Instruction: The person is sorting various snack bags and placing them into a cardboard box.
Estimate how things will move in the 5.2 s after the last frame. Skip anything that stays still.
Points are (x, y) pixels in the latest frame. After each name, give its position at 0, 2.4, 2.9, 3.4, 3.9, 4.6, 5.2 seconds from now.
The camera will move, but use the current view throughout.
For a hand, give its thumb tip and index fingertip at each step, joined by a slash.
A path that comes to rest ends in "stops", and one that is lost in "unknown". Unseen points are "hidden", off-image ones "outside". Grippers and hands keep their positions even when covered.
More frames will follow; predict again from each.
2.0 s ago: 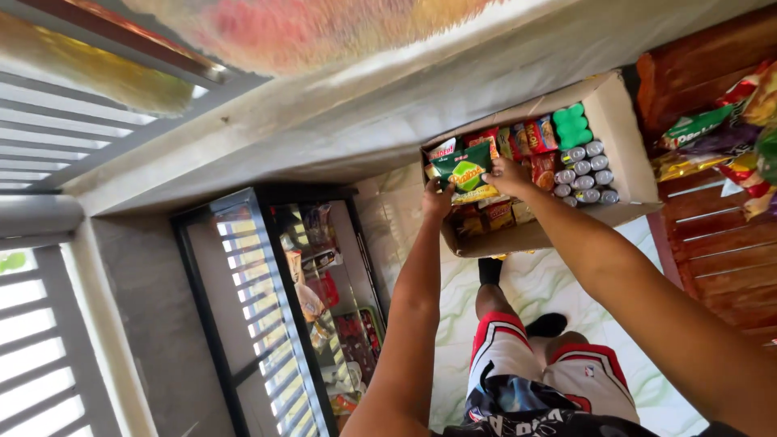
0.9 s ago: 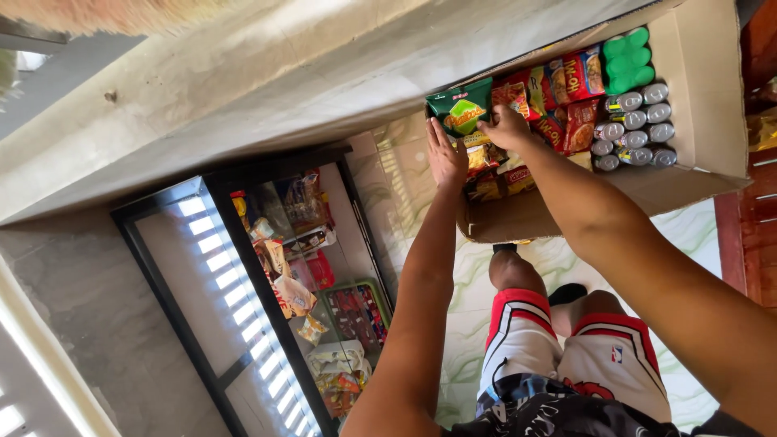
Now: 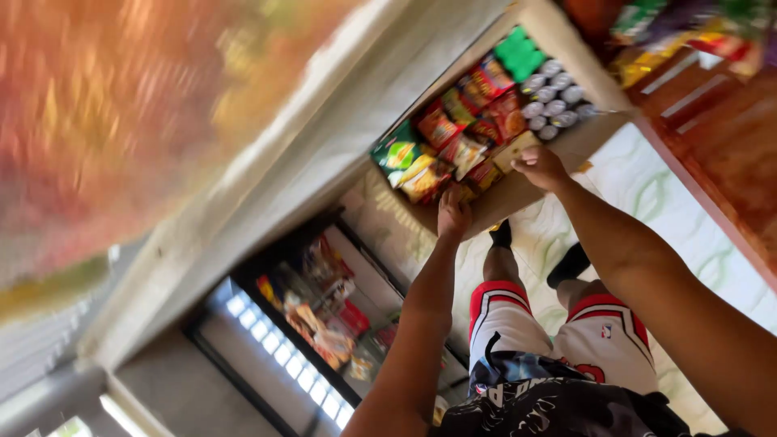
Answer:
left hand: (464, 197)/(458, 180) (757, 73)/(745, 84) outside unknown
right hand: (508, 160)/(521, 151) outside outside unknown

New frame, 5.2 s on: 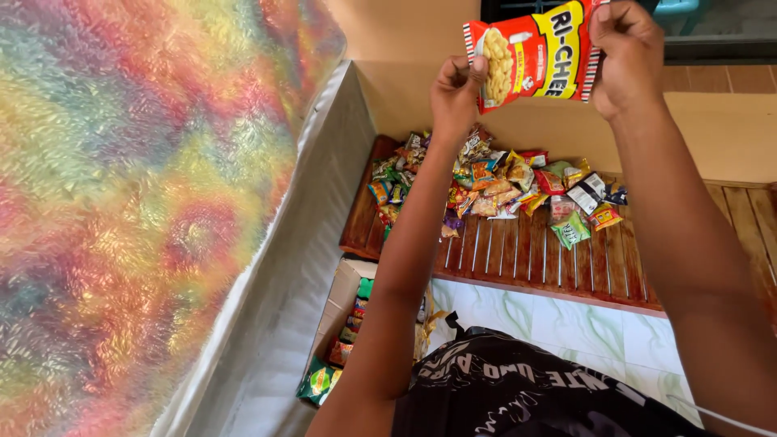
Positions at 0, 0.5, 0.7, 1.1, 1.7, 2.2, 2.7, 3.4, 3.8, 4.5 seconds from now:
red and yellow Ri-Chee snack bag: (535, 56) (525, 36) (521, 32) (512, 29) (541, 33) (523, 26) (523, 18) (538, 38) (543, 40) (534, 44)
left hand: (480, 60)/(482, 66) (461, 37)/(475, 42) (455, 24)/(470, 36) (449, 28)/(469, 36) (468, 28)/(481, 18) (448, 15)/(463, 22) (463, 29)/(476, 46) (447, 45)/(480, 46) (462, 58)/(499, 43) (473, 44)/(497, 44)
right hand: (596, 5)/(594, 19) outside outside (546, 67)/(558, 18) outside/(597, 2) outside/(585, 6) outside/(585, 0) (593, 11)/(608, 6) outside outside/(603, 5)

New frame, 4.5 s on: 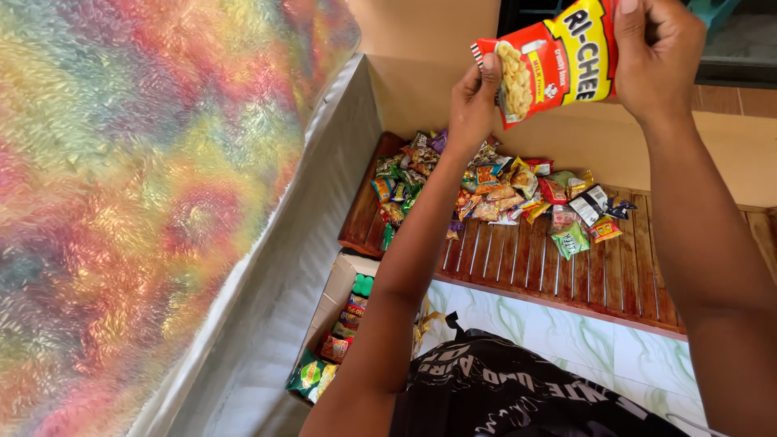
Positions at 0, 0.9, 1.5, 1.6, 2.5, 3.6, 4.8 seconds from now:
red and yellow Ri-Chee snack bag: (550, 64) (546, 74) (566, 90) (566, 94) (537, 112) (555, 105) (401, 190)
left hand: (490, 59)/(512, 61) (485, 72)/(512, 72) (522, 99)/(533, 112) (520, 105)/(533, 125) (504, 129)/(503, 146) (540, 122)/(521, 81) (393, 201)/(392, 201)
right hand: outside/(619, 32) (605, 75)/(597, 63) (629, 52)/(632, 68) (618, 48)/(626, 66) (595, 84)/(593, 82) (587, 59)/(589, 62) (419, 198)/(422, 179)

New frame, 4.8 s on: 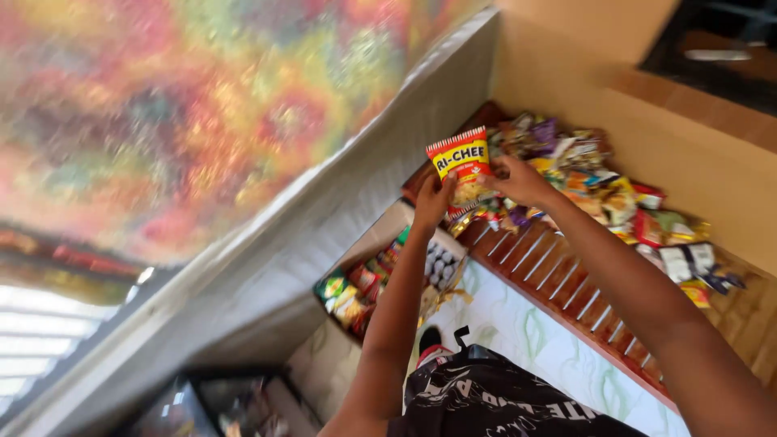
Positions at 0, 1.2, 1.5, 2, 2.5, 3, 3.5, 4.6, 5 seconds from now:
red and yellow Ri-Chee snack bag: (463, 168) (360, 276) (363, 274) (364, 275) (378, 282) (375, 275) (367, 269) (332, 303) (332, 303)
left hand: (453, 175)/(450, 176) (366, 280)/(365, 282) (372, 283)/(369, 286) (378, 288)/(368, 288) (373, 290)/(359, 294) (370, 280)/(355, 285) (387, 286)/(358, 279) (410, 297)/(395, 284) (477, 299)/(467, 303)
right hand: (479, 180)/(487, 163) (383, 287)/(389, 279) (381, 283)/(390, 275) (379, 285)/(387, 280) (380, 286)/(391, 288) (385, 275)/(385, 273) (385, 280)/(390, 265) (490, 307)/(501, 310) (545, 365)/(551, 377)

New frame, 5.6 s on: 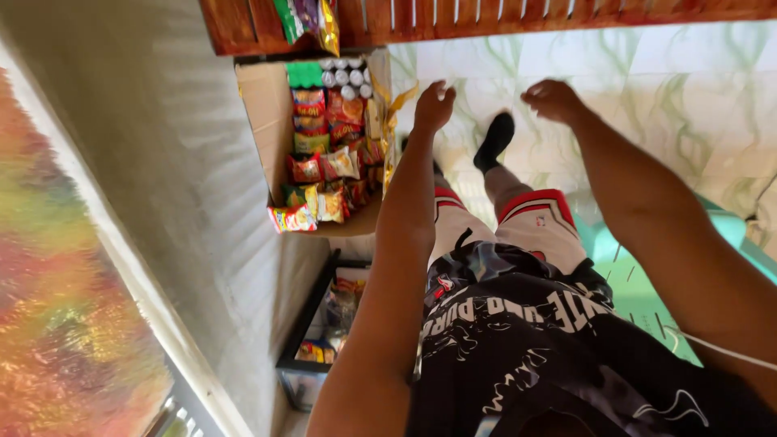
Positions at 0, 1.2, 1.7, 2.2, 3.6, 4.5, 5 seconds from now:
gold Crispy Patata snack bag: hidden hidden hidden outside (518, 56) (468, 1) (481, 17)

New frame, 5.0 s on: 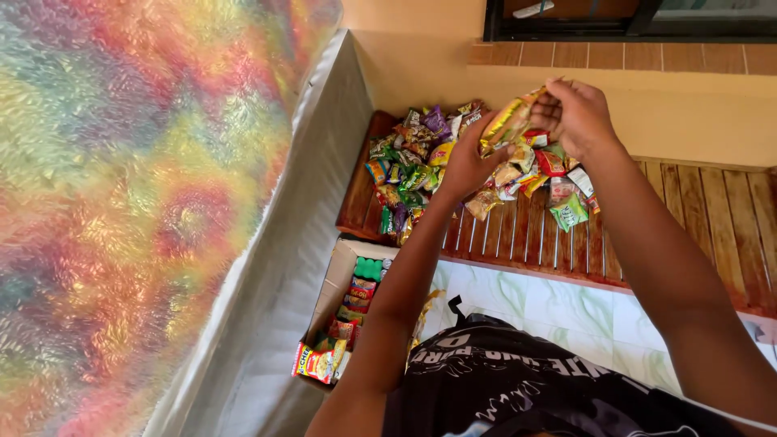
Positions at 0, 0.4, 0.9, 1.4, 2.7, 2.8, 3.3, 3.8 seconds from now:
gold Crispy Patata snack bag: (511, 121) (518, 98) (518, 95) (509, 61) (529, 35) (534, 38) (559, 16) (554, 29)
left hand: (514, 152)/(497, 113) (505, 125)/(503, 105) (500, 59)/(499, 49) (471, 18)/(477, 20) outside/(470, 11) outside/(464, 10) (464, 0)/outside (466, 5)/(481, 15)
right hand: (551, 81)/(546, 88) (543, 46)/(553, 44) (535, 43)/(540, 47) (514, 70)/(522, 57) (542, 77)/(546, 86) (532, 90)/(537, 94) (545, 66)/(533, 73) (539, 86)/(536, 90)

